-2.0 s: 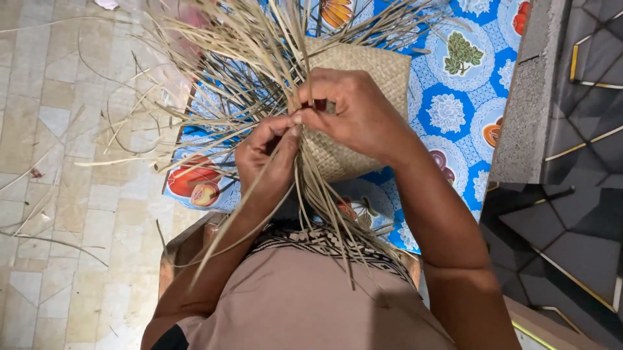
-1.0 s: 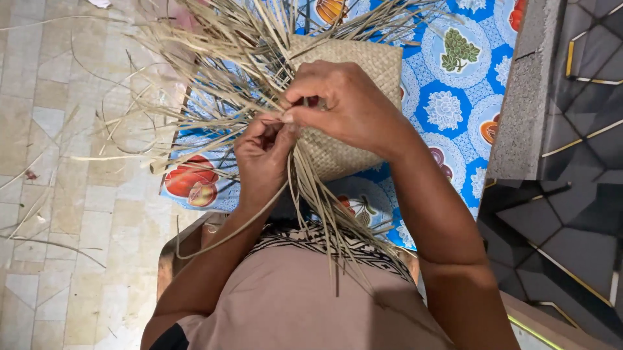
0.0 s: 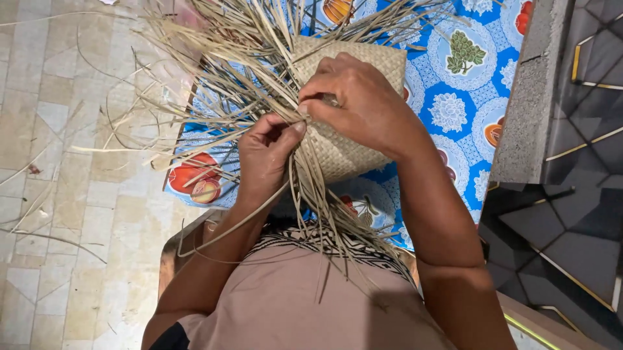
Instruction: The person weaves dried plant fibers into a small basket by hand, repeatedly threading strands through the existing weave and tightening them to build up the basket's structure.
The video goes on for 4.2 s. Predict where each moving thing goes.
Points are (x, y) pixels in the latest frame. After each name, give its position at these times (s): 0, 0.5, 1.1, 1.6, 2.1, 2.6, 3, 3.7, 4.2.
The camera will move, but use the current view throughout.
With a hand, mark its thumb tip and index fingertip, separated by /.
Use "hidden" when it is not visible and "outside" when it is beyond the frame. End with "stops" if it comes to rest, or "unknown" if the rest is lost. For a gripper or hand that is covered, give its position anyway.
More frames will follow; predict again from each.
partly woven straw basket: (344, 109) (346, 106) (352, 105) (378, 91) (468, 125) (430, 108) (414, 107) (421, 95) (419, 103)
left hand: (302, 126)/(299, 120) (309, 125)/(305, 138) (325, 125)/(332, 137) (358, 88)/(351, 69) (425, 130)/(402, 128) (408, 113)/(392, 122) (377, 132)/(373, 125) (374, 128)/(369, 115) (354, 110)/(345, 82)
right hand: (305, 105)/(303, 108) (302, 88)/(300, 93) (430, 221)/(410, 207) (418, 37)/(418, 19) (535, 129)/(573, 99) (370, 213)/(376, 199) (569, 222)/(575, 223) (388, 117)/(388, 111) (332, 135)/(312, 118)

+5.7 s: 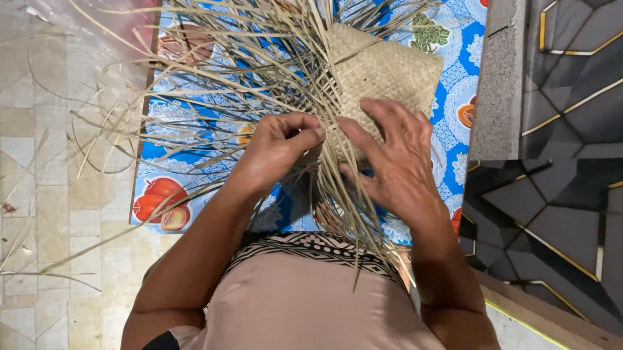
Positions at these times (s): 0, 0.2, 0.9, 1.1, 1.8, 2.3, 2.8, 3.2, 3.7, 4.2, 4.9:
left hand: (323, 129)/(321, 139) (318, 130)/(321, 135) (320, 138)/(322, 129) (320, 138)/(326, 132) (328, 132)/(332, 134) (316, 122)/(316, 117) (320, 121)/(323, 119) (326, 128)/(324, 139) (320, 125)/(324, 132) (324, 126)/(319, 137) (318, 131)/(321, 141)
right hand: (342, 164)/(342, 124) (326, 156)/(323, 127) (317, 114)/(323, 119) (319, 113)/(323, 110) (326, 81)/(320, 91) (332, 145)/(322, 141) (330, 154)/(322, 145) (316, 94)/(303, 79) (329, 156)/(324, 145) (313, 73)/(315, 72) (313, 215)/(309, 207)

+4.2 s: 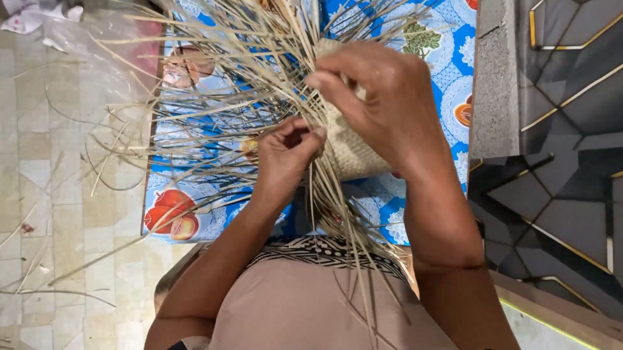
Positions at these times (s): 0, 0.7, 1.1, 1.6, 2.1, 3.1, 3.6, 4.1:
partly woven straw basket: (366, 107) (363, 106) (361, 103) (355, 103) (353, 105) (360, 100) (360, 104) (354, 110)
left hand: (324, 129)/(320, 140) (319, 136)/(323, 145) (325, 123)/(313, 122) (311, 121)/(308, 122) (315, 124)/(312, 122) (267, 188)/(278, 176) (308, 128)/(304, 142) (302, 140)/(313, 136)
right hand: (310, 80)/(312, 78) (317, 215)/(313, 207) (341, 143)/(328, 132) (299, 129)/(299, 119) (312, 106)/(305, 98) (363, 152)/(367, 119) (344, 168)/(334, 133) (310, 125)/(306, 116)

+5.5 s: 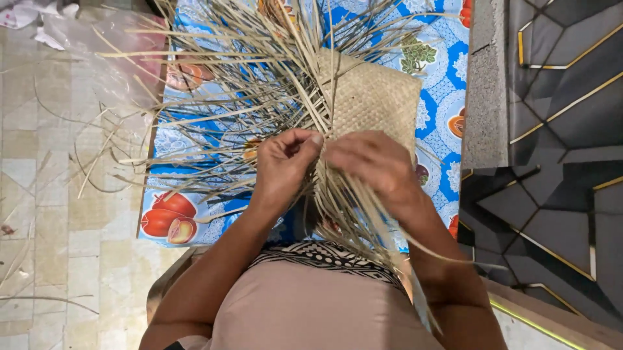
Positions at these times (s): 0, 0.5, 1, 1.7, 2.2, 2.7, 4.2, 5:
partly woven straw basket: (364, 117) (362, 114) (361, 118) (362, 114) (358, 120) (353, 119) (348, 121) (337, 118)
left hand: (319, 140)/(323, 140) (317, 135)/(314, 133) (320, 140)/(321, 146) (320, 139)/(317, 158) (317, 142)/(313, 156) (313, 132)/(309, 138) (313, 142)/(301, 120) (286, 123)/(284, 101)
right hand: (338, 165)/(327, 155) (320, 129)/(317, 117) (318, 122)/(310, 120) (343, 170)/(323, 161) (295, 64)/(298, 57) (317, 129)/(316, 122) (314, 132)/(302, 129) (287, 190)/(273, 176)

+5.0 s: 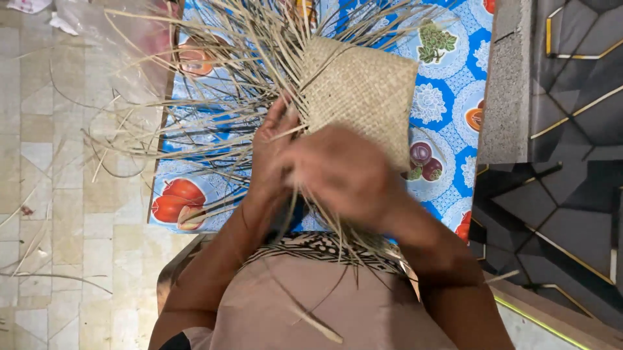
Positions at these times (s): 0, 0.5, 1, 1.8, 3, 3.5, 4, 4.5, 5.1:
partly woven straw basket: (352, 105) (363, 102) (364, 104) (371, 106) (385, 89) (377, 89) (375, 92) (371, 95) (377, 94)
left hand: (298, 109)/(296, 87) (275, 171)/(290, 161) (307, 130)/(304, 133) (333, 126)/(318, 144) (331, 127)/(334, 123) (325, 132)/(331, 129) (324, 136)/(332, 130) (324, 135)/(331, 127) (328, 131)/(333, 130)
right hand: (298, 179)/(285, 164) (361, 140)/(355, 123) (361, 142)/(352, 127) (408, 81)/(408, 59) (361, 107)/(360, 96) (373, 162)/(360, 119) (333, 132)/(328, 131) (328, 117)/(330, 121) (341, 146)/(326, 145)

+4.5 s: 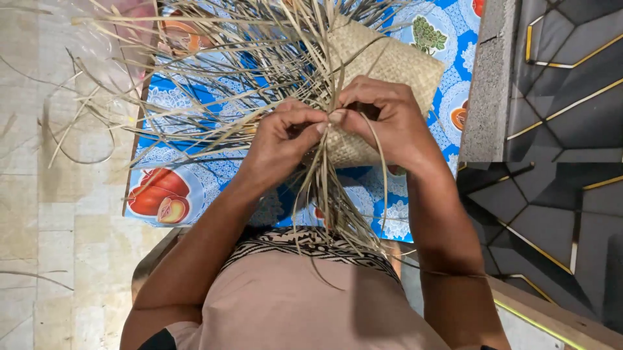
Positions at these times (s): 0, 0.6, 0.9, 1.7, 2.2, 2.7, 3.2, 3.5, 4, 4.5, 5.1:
left hand: (323, 129)/(330, 121) (327, 126)/(331, 125) (338, 124)/(341, 126) (334, 119)/(336, 126) (329, 113)/(331, 122) (334, 117)/(331, 119) (329, 114)/(328, 125) (325, 107)/(316, 116) (321, 100)/(314, 108) (329, 109)/(322, 116) (349, 131)/(341, 138)
right hand: (331, 111)/(333, 115) (342, 142)/(327, 140) (332, 109)/(326, 102) (330, 96)/(321, 97) (340, 147)/(333, 142) (349, 120)/(342, 120) (338, 11)/(355, 39) (329, 91)/(324, 86) (335, 113)/(331, 109) (367, 209)/(357, 207) (345, 131)/(344, 113)

